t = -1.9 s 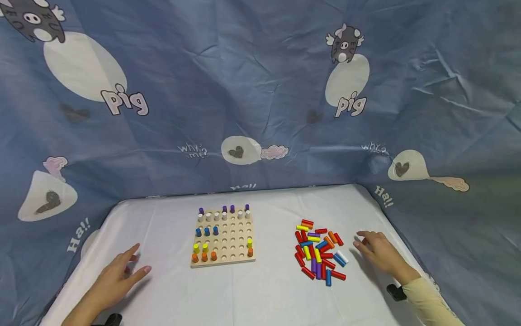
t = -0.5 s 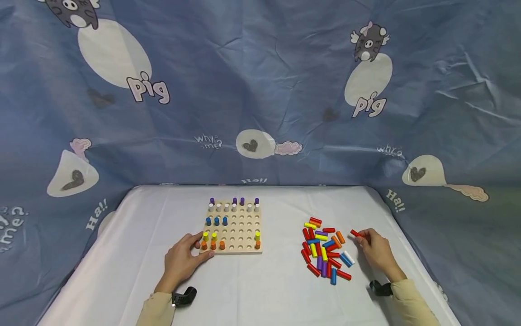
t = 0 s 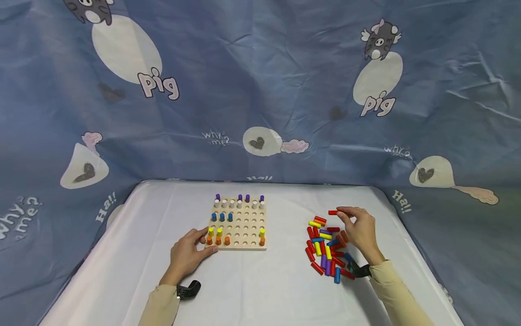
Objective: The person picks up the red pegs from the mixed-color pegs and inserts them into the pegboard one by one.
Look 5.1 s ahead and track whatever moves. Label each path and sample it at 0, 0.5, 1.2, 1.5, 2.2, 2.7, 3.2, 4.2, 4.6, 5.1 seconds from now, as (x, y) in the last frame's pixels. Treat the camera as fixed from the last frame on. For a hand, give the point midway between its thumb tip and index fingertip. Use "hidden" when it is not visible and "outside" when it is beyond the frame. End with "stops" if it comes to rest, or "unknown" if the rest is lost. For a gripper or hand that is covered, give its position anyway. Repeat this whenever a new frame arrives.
red wooden peg: (333, 213) (289, 207) (242, 216) (225, 219) (214, 225) (214, 224) (212, 226) hidden hidden (213, 224)
right hand: (333, 210) (287, 206) (240, 214) (222, 217) (208, 223) (209, 220) (206, 223) (204, 224) (204, 222) (247, 222)

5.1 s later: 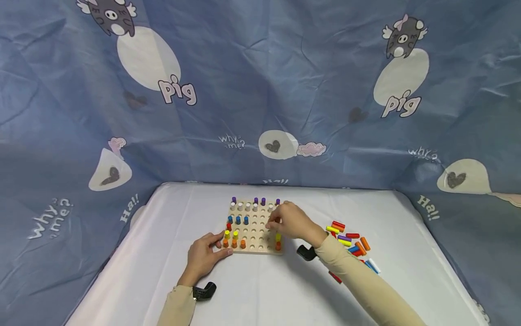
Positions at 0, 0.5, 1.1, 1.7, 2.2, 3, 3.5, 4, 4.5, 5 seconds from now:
red wooden peg: (335, 277) (335, 277) (333, 274) (330, 272) (327, 254) (300, 246) (281, 229) (256, 225) (241, 228) (239, 227)
right hand: (263, 226) (326, 255) (328, 276) (327, 276) (320, 255) (294, 242) (276, 226) (253, 221) (237, 223) (234, 223)

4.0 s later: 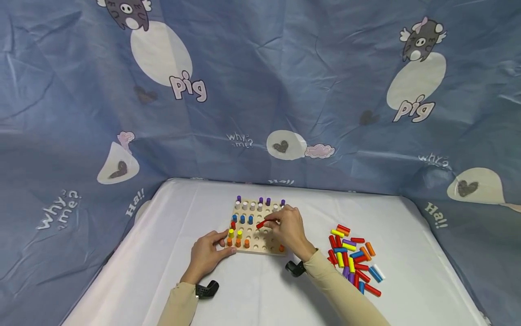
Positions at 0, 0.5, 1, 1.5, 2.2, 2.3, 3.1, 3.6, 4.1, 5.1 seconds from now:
red wooden peg: (261, 225) (246, 227) (243, 226) stops
right hand: (258, 221) (242, 222) (239, 222) (238, 224) (235, 225) (235, 224) (234, 226) (244, 226) (291, 235) (317, 262)

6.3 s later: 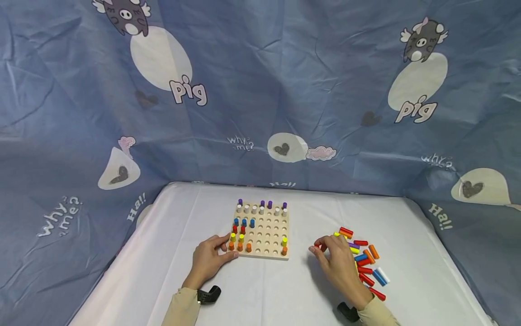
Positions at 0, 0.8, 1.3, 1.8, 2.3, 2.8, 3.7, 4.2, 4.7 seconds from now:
red wooden peg: (318, 246) (282, 235) (263, 235) (253, 234) (253, 232) stops
right hand: (307, 247) (279, 234) (260, 233) (250, 231) (250, 228) (248, 227) (245, 230) stops

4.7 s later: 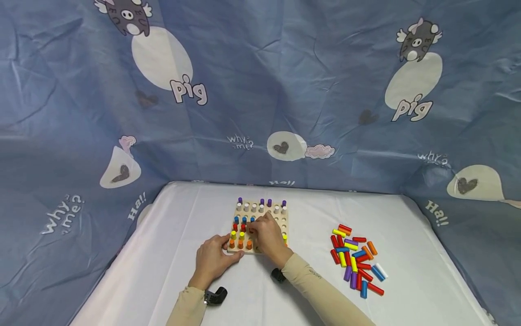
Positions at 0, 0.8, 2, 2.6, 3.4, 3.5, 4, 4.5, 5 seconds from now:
red wooden peg: (359, 239) (359, 239) (359, 239) (359, 239) (358, 235) (358, 232) (344, 222) (316, 221) (288, 221)
right hand: (245, 228) (245, 226) (318, 227) (359, 236) (357, 234) (357, 232) (343, 220) (314, 218) (285, 217)

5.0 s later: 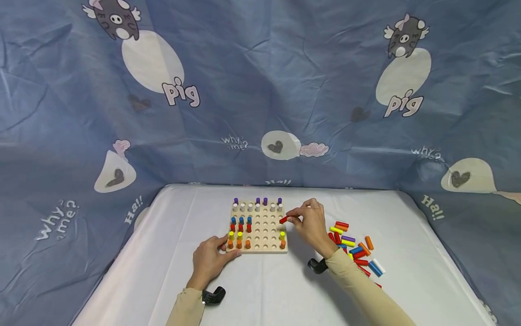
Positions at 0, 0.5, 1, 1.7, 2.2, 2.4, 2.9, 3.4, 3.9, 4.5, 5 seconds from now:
red wooden peg: (284, 220) (263, 224) (259, 229) stops
right hand: (281, 216) (260, 220) (256, 224) (250, 225) (252, 224) (252, 224) (249, 225) (290, 207) (337, 215) (341, 221) (341, 223)

